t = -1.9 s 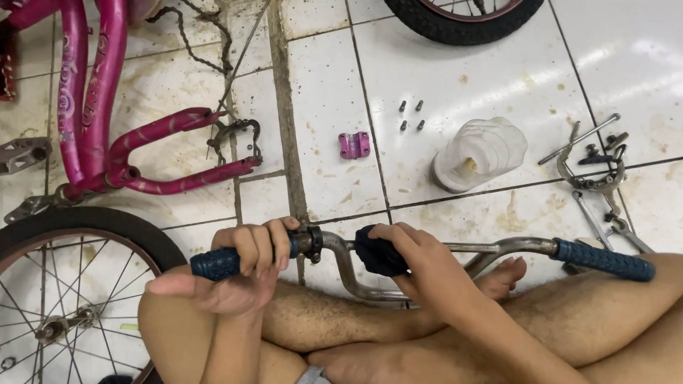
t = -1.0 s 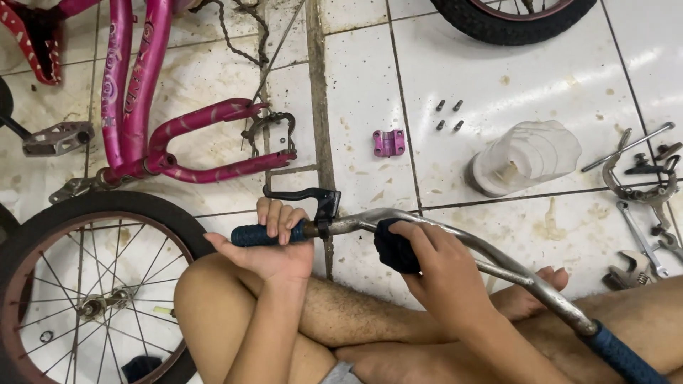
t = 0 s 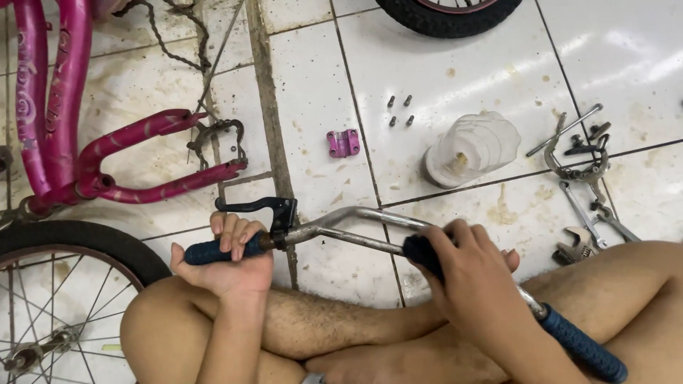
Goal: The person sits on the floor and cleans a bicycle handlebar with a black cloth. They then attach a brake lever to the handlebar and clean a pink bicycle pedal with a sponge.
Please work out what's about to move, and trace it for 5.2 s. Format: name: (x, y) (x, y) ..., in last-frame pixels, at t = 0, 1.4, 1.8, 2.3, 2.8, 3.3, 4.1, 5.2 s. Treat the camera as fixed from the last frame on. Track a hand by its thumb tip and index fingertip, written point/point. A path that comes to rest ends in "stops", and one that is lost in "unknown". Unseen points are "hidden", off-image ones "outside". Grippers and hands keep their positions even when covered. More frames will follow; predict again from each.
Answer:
chrome handlebar with blue grips: (395, 249) (392, 253) (398, 250) (394, 248) (386, 248) (404, 255) (369, 258) (381, 254)
black cloth: (422, 253) (424, 222) (390, 209) (351, 203) (323, 220) (303, 238) (248, 249) (266, 265)
left hand: (169, 242)/(208, 236) (177, 244)/(209, 233) (176, 246)/(209, 235) (175, 249)/(213, 239) (171, 249)/(210, 240) (160, 246)/(204, 237) (143, 244)/(188, 231) (150, 236)/(192, 226)
right hand: (418, 264)/(422, 237) (432, 224)/(431, 216) (395, 216)/(394, 200) (355, 216)/(349, 195) (333, 227)/(303, 215) (310, 257)/(280, 224) (261, 252)/(239, 238) (271, 277)/(254, 249)

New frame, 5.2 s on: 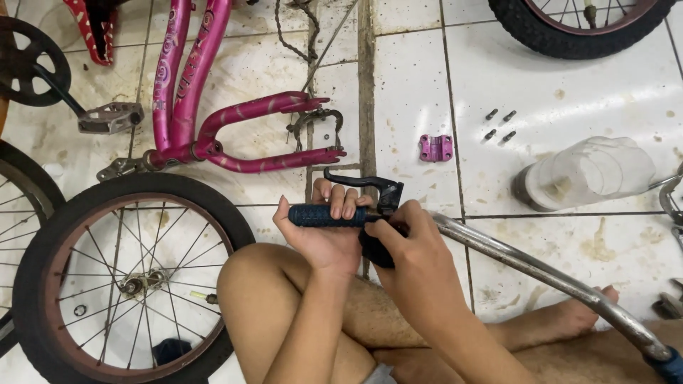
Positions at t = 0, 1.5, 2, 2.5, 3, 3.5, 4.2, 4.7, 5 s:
chrome handlebar with blue grips: (508, 257) (493, 249) (490, 253) (484, 254) (482, 252) (493, 256) (509, 266) (509, 270) (525, 275)
black cloth: (378, 245) (544, 276) (584, 302) (573, 296) (565, 293) (495, 261) (431, 230) (415, 222) (412, 200)
left hand: (280, 198)/(320, 196) (296, 193)/(329, 196) (300, 197)/(327, 197) (296, 203)/(321, 206) (294, 204)/(320, 205) (291, 206)/(320, 207) (284, 208)/(319, 197) (283, 207)/(325, 180) (284, 206)/(324, 183)
right hand: (379, 259)/(371, 228) (545, 299)/(548, 264) (584, 323)/(590, 285) (576, 322)/(582, 283) (564, 314)/(578, 274) (498, 272)/(503, 241) (422, 239)/(432, 217) (400, 227)/(409, 207) (404, 211)/(400, 184)

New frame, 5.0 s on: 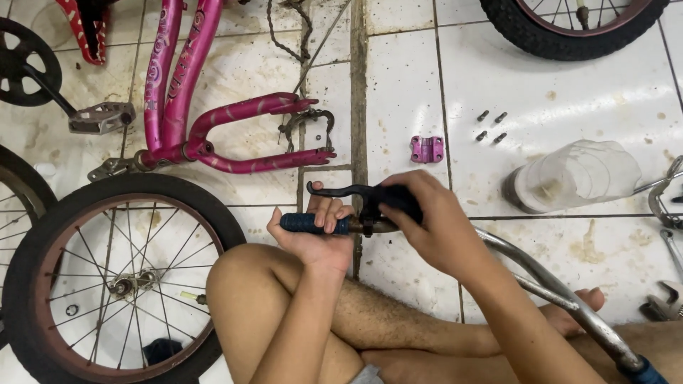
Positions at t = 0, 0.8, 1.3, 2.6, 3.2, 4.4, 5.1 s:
chrome handlebar with blue grips: (510, 275) (501, 264) (479, 265) (477, 252) (470, 257) (495, 259) (478, 254)
black cloth: (397, 201) (329, 189) (368, 182) (326, 189) (375, 187) (368, 231) (317, 239)
left hand: (271, 207)/(312, 184) (268, 211)/(307, 186) (267, 203)/(311, 175) (265, 201)/(306, 176) (266, 196)/(310, 169) (272, 200)/(318, 170) (281, 199)/(324, 169)
right hand: (389, 212)/(385, 185) (342, 198)/(312, 182) (369, 190)/(350, 176) (337, 199)/(304, 183) (382, 201)/(354, 184) (365, 249)/(350, 210) (318, 261)/(299, 225)

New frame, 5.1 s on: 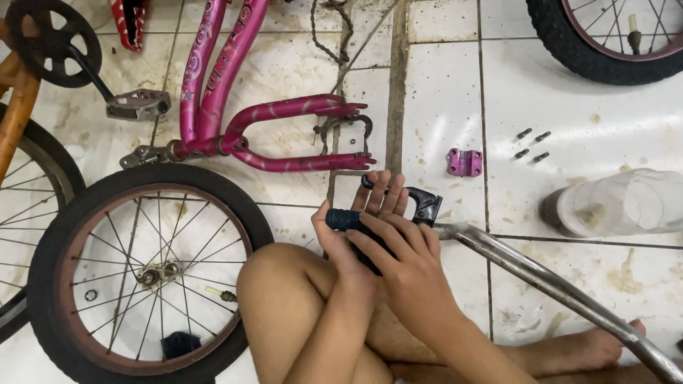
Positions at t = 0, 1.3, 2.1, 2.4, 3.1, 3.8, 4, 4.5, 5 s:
chrome handlebar with blue grips: (534, 277) (497, 272) (496, 241) (493, 238) (489, 241) (488, 247) (491, 248) (503, 250) (499, 245)
black cloth: (368, 247) (591, 309) (614, 265) (605, 262) (566, 254) (569, 260) (571, 264) (584, 273) (579, 308)
pink metal stem clamp plate: (464, 162) (464, 162) (464, 162) (464, 162) (464, 162) (464, 162) (462, 154) (466, 195) (477, 228)
left hand: (326, 203)/(373, 176) (324, 212)/(356, 198) (315, 220)/(336, 198) (316, 228)/(325, 206) (359, 206)/(351, 188) (518, 166)/(500, 134) (492, 167)/(481, 145) (495, 186)/(507, 178) (498, 210)/(524, 212)
right hand: (365, 270)/(352, 231) (578, 314)/(574, 290) (593, 273)/(599, 250) (591, 271)/(597, 242) (561, 266)/(566, 232) (566, 272)/(561, 242) (572, 278)/(566, 247) (579, 287)/(577, 254) (569, 326)/(557, 296)

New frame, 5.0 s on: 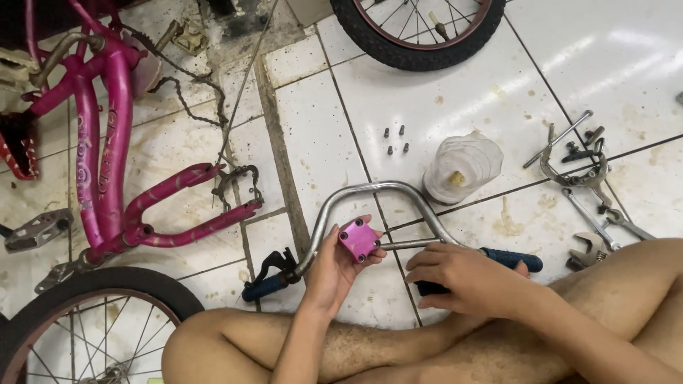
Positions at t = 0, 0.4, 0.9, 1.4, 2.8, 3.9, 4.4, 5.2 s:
pink metal stem clamp plate: (360, 239) (366, 241) (365, 245) (367, 245) (367, 245) (372, 244) (369, 245) (360, 252)
small yellow sponge: (456, 179) (456, 179) (459, 175) (462, 171) (483, 163) (390, 225) (368, 237) (371, 249)
left hand: (335, 227)/(368, 217) (342, 224)/(382, 223) (338, 226)/(379, 229) (343, 227)/(384, 231) (342, 227)/(381, 231) (345, 225)/(380, 231) (348, 225)/(379, 233) (339, 226)/(372, 247)
right hand: (426, 306)/(411, 282) (468, 155)/(457, 151) (466, 174)/(458, 175) (480, 179)/(463, 181) (471, 169)/(456, 156) (389, 235)/(384, 220) (377, 244)/(365, 238) (370, 250)/(360, 245)

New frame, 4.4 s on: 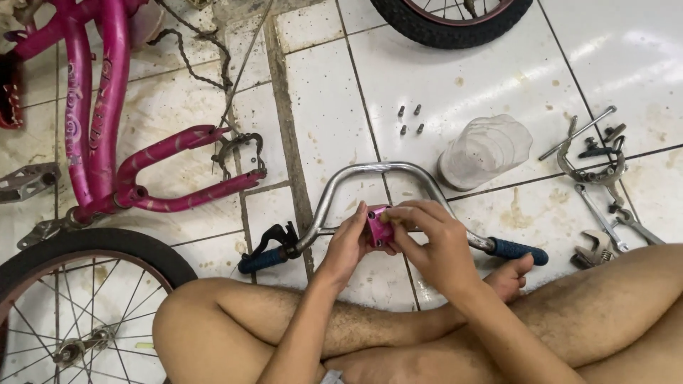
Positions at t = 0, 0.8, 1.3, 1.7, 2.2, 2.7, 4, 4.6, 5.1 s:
pink metal stem clamp plate: (380, 226) (369, 233) (372, 235) (365, 230) (360, 236) (361, 236) (363, 237) (359, 248) (359, 240)
small yellow sponge: (388, 217) (391, 229) (386, 236) (377, 250) (369, 232) (374, 237) (353, 260) (355, 238) hidden
left hand: (363, 204)/(392, 214) (355, 204)/(386, 227) (354, 210)/(387, 230) (343, 211)/(371, 234) (340, 214)/(377, 224) (339, 212)/(376, 234) (341, 217)/(382, 237) (345, 219)/(370, 249) (331, 220)/(385, 221)
right hand: (396, 224)/(386, 217) (387, 230)/(378, 224) (382, 242)/(371, 233) (371, 259)/(361, 245) (372, 253)/(360, 230) (373, 253)/(369, 224) (355, 274)/(343, 260) (364, 246)/(352, 230) (355, 271)/(340, 254)

